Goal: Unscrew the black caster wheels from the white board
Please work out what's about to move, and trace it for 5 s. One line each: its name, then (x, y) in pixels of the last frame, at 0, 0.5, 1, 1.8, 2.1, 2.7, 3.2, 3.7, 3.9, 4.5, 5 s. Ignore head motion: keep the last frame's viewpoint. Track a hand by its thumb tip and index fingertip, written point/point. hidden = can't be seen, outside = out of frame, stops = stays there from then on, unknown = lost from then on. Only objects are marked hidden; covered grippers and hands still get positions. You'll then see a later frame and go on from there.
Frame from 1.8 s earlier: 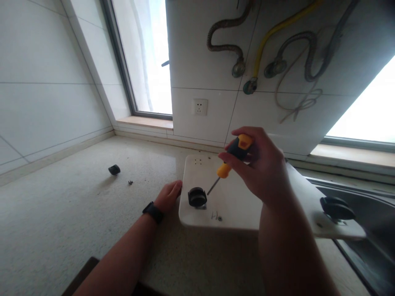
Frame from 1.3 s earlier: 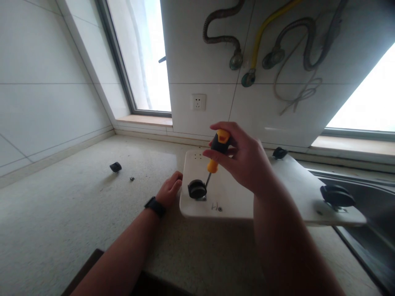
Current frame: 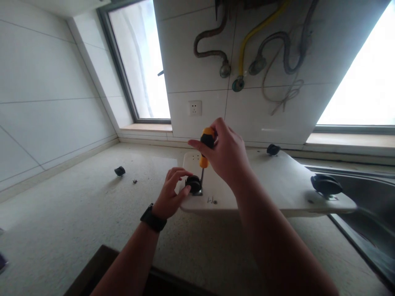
left hand: (189, 187)/(193, 176) (204, 168)/(210, 165) (200, 163)/(206, 160) (205, 171)/(210, 171) (209, 172)/(207, 174) (209, 172)/(206, 172) (205, 171)/(207, 173) (208, 173)/(205, 175) (207, 173)/(202, 174) (203, 185)/(205, 175) (203, 170)/(208, 170)
right hand: (190, 144)/(209, 137) (193, 142)/(203, 133) (196, 146)/(192, 127) (199, 143)/(193, 124) (190, 148)/(196, 120) (192, 148)/(194, 119) (200, 144)/(196, 121) (194, 145)/(201, 121) (197, 146)/(200, 121) (196, 144)/(197, 124) (198, 143)/(198, 116)

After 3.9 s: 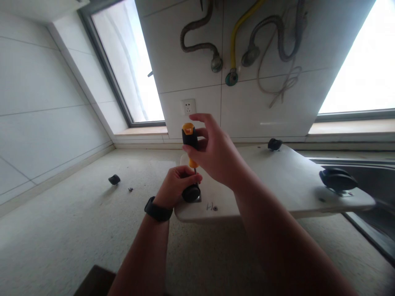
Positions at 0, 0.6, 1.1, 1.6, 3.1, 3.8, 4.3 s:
left hand: (202, 177)/(198, 179) (198, 192)/(201, 179) (197, 175)/(204, 174) (201, 176)/(201, 175) stops
right hand: (186, 149)/(188, 119) (185, 146)/(184, 123) (187, 146)/(185, 114) (187, 146)/(190, 115) (192, 145)/(188, 124) (193, 143)/(192, 119) (188, 147)/(189, 122)

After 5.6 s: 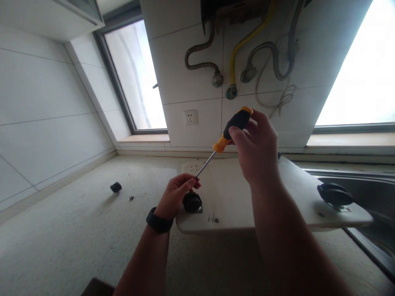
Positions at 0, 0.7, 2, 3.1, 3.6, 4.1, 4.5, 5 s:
yellow and black screwdriver: (226, 139) (225, 140) (221, 143) (219, 145) (218, 148) (204, 162) (201, 166) (198, 171)
small metal screw: (195, 179) (195, 180) (129, 199) (129, 199) hidden hidden hidden hidden
left hand: (195, 180)/(198, 181) (196, 182)/(196, 181) (130, 201)/(129, 199) stops
right hand: (230, 130)/(240, 114) (229, 131)/(239, 113) (222, 133)/(235, 116) (219, 134)/(230, 117) (218, 139)/(228, 117) (201, 157)/(204, 135) (197, 161)/(201, 138) (195, 166)/(196, 145)

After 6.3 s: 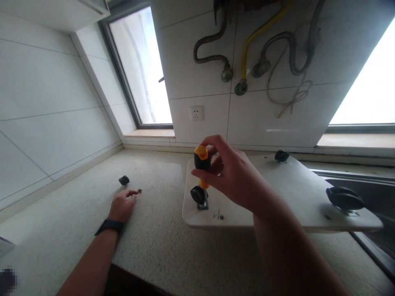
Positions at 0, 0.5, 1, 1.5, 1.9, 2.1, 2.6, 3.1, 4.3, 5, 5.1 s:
left hand: (135, 195)/(137, 193) (135, 194)/(137, 193) (135, 194)/(138, 192) (135, 194)/(138, 192) (135, 194)/(138, 192) (135, 194)/(138, 192) (154, 193)/(157, 188) (200, 198)/(205, 187) (216, 195)/(204, 194) (211, 193)/(208, 193) (211, 193)/(207, 193)
right hand: (194, 175)/(202, 152) (193, 184)/(195, 159) (189, 196)/(199, 170) (190, 195)/(201, 170) (187, 177)/(204, 159) (189, 178)/(203, 160) (196, 170)/(195, 147) (196, 170)/(192, 141) (195, 166)/(197, 137) (209, 168)/(197, 137) (203, 165)/(199, 135)

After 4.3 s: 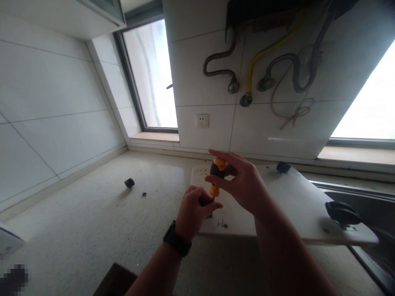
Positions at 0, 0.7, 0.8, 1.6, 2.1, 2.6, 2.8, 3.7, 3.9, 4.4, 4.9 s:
left hand: (222, 205)/(210, 203) (217, 203)/(214, 202) (217, 202)/(214, 202) (221, 204)/(212, 199) (215, 201)/(221, 197) (218, 204)/(212, 204) (219, 203)/(211, 204) (215, 199)/(219, 196) (216, 200)/(219, 198) (217, 201)/(214, 200) (219, 200)/(210, 202)
right hand: (207, 179)/(209, 152) (219, 181)/(209, 151) (213, 178)/(211, 150) (213, 174)/(210, 155) (213, 178)/(210, 151) (209, 180)/(209, 149) (205, 178)/(210, 152) (209, 178)/(209, 152) (214, 180)/(211, 151) (209, 180)/(212, 149) (215, 184)/(211, 151)

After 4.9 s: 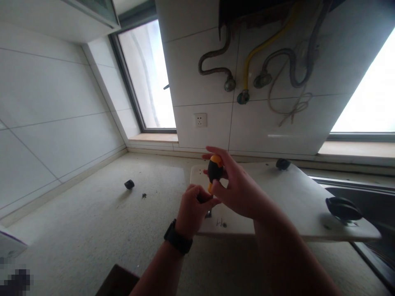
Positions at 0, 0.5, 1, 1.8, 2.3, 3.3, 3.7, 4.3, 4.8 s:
yellow and black screwdriver: (213, 179) (214, 177) (214, 178) (214, 176) (212, 177) (218, 178) (221, 176) (253, 167) (250, 170)
left hand: (217, 199)/(208, 202) (213, 198)/(214, 196) (214, 200)/(214, 200) (215, 200)/(217, 196) (219, 201)/(208, 202) (216, 201)/(214, 199) (220, 202)/(215, 200) (196, 216)/(208, 222) (210, 226)/(217, 240)
right hand: (211, 183)/(206, 150) (211, 180)/(208, 149) (213, 179)/(211, 148) (216, 178)/(210, 149) (206, 176)/(209, 153) (214, 171)/(212, 150) (216, 169)/(217, 150) (258, 139)/(266, 133) (254, 142)/(262, 134)

